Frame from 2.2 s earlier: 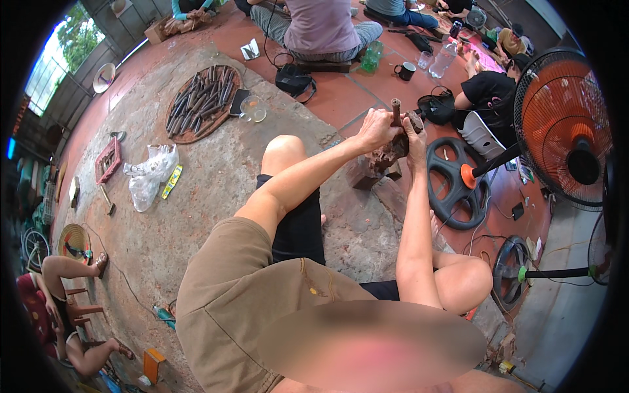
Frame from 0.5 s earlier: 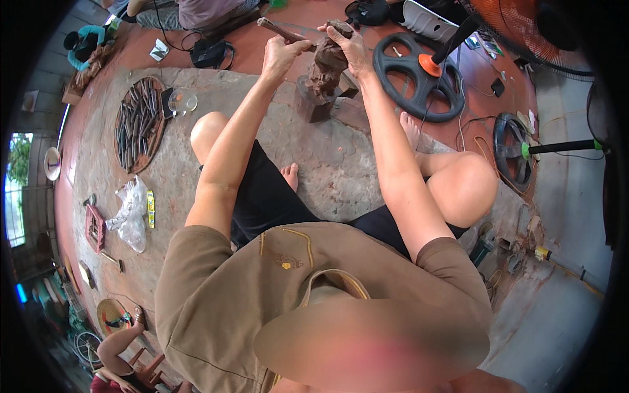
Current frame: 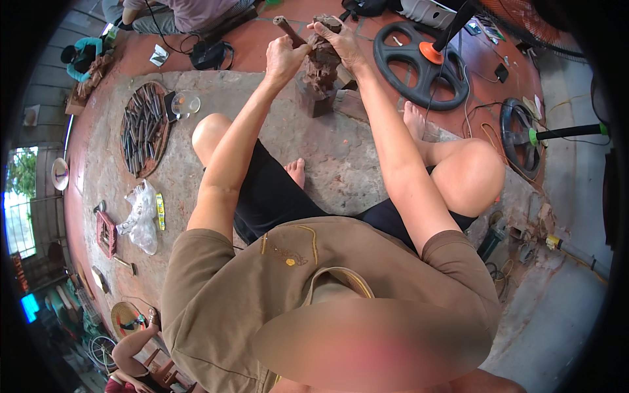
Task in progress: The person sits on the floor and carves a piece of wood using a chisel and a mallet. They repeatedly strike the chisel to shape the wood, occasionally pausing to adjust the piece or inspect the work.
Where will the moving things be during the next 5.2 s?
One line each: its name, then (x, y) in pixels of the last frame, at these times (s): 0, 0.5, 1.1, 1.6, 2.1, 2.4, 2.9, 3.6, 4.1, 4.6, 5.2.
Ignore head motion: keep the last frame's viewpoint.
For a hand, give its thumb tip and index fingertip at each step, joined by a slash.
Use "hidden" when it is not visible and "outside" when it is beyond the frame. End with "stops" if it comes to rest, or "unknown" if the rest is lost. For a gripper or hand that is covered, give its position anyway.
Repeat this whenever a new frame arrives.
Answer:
right hand: (314, 25)/(316, 24) (320, 26)/(313, 28) (330, 18)/(315, 26) stops

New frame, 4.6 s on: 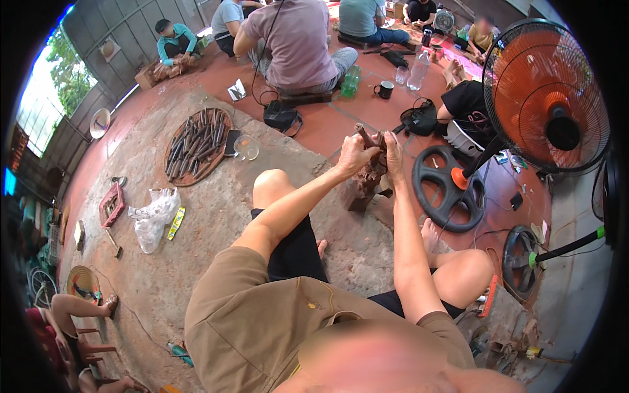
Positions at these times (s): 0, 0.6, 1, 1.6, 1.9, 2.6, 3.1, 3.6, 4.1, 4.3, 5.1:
wooden-handled chisel: (367, 139) (366, 137) (373, 145) (371, 142) (374, 141) (373, 151) (371, 142) (369, 142) stops
left hand: (377, 149)/(372, 146) (376, 151)/(369, 151) (377, 157)/(371, 153) (377, 157)/(374, 153) (378, 154)/(370, 151) (380, 164)/(375, 160) (378, 153)/(371, 149) stops

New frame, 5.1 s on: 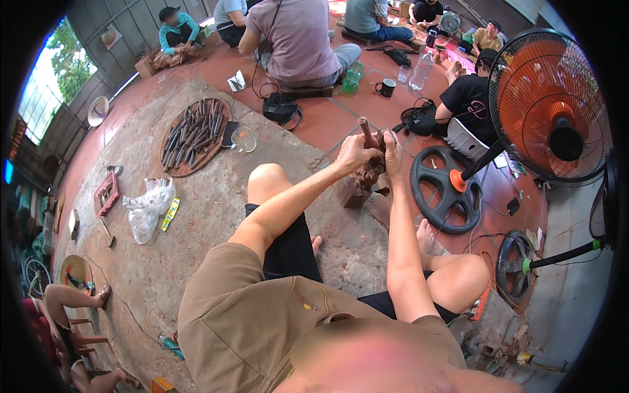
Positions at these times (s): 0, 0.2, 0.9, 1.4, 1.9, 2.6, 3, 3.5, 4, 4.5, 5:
wooden-handled chisel: (368, 135) (367, 136) (242, 124) (233, 232) (258, 269) (224, 260) (240, 270) (241, 268) (239, 268) (241, 238) (344, 97)
dark carved wooden statue: (367, 173) (366, 173) (365, 172) (378, 161) (377, 159) (383, 150) (383, 149) (384, 148) (382, 147) (375, 157) (366, 170)
left hand: (377, 153)/(373, 149) (377, 154)/(374, 149) (258, 123)/(264, 125) (238, 240)/(242, 243) (260, 280)/(263, 284) (232, 270)/(231, 270) (241, 279)/(239, 277) (242, 279)/(240, 277) (241, 277)/(237, 277) (248, 245)/(248, 247) (350, 110)/(352, 108)

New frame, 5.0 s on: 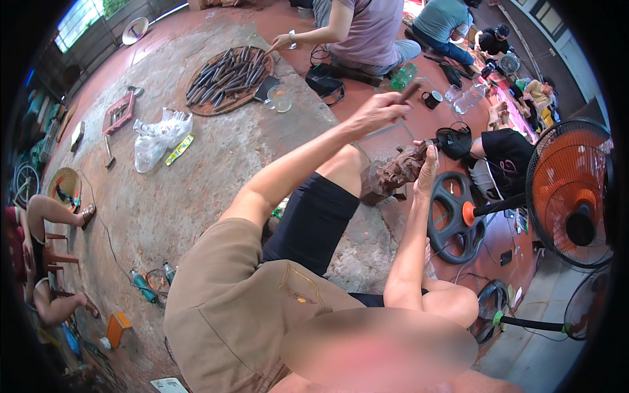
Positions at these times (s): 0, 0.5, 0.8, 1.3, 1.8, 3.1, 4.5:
wooden-handled chisel: (405, 95) (425, 113) (430, 124) (425, 120) (416, 117) (417, 125) (408, 124)
left hand: (407, 110)/(408, 109) (429, 127)/(427, 126) (436, 137)/(434, 134) (433, 134)/(431, 132) (427, 128)/(426, 128) (423, 135)/(422, 135) (419, 135)/(419, 133)
right hand: (432, 146)/(419, 143) (435, 147)/(423, 144) (437, 147)/(425, 143) (436, 148)/(426, 146) (437, 147)/(427, 148) (438, 149)/(429, 147) (452, 157)/(434, 149)

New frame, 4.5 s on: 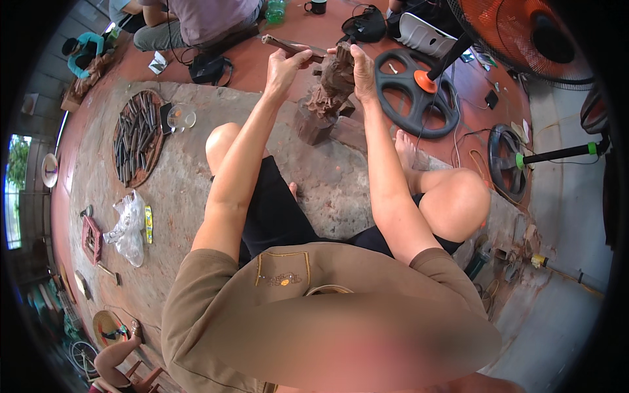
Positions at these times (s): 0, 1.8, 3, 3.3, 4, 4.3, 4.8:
dark carved wooden statue: (327, 93) (312, 97) (319, 98) stops
left hand: (309, 51)/(308, 48) (300, 56)/(300, 58) (313, 57)/(309, 58) (315, 55)/(310, 55) (302, 52)/(301, 54) (308, 59)/(306, 62) (308, 58)/(303, 63)
right hand: (357, 45)/(335, 51) (325, 43)/(318, 41) (339, 42)/(331, 44) stops

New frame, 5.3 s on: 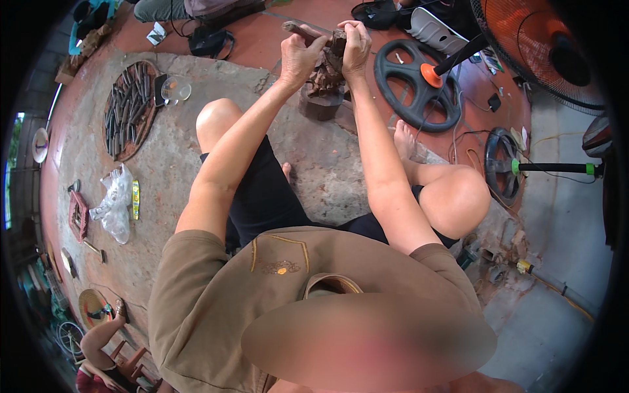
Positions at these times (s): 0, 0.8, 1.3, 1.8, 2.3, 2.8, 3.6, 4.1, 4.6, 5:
wooden-handled chisel: (305, 33) (310, 42) (304, 32) (306, 28) (309, 32) (306, 32) (311, 41) (305, 42) (307, 43) (317, 41)
left hand: (325, 38)/(320, 39) (320, 47)/(314, 47) (320, 43)/(314, 44) (319, 44)/(312, 45) (322, 40)/(314, 41) (322, 38)/(315, 40) (319, 48)/(311, 48) (317, 52)/(313, 54) (324, 54)/(319, 54) (330, 48)/(323, 47)

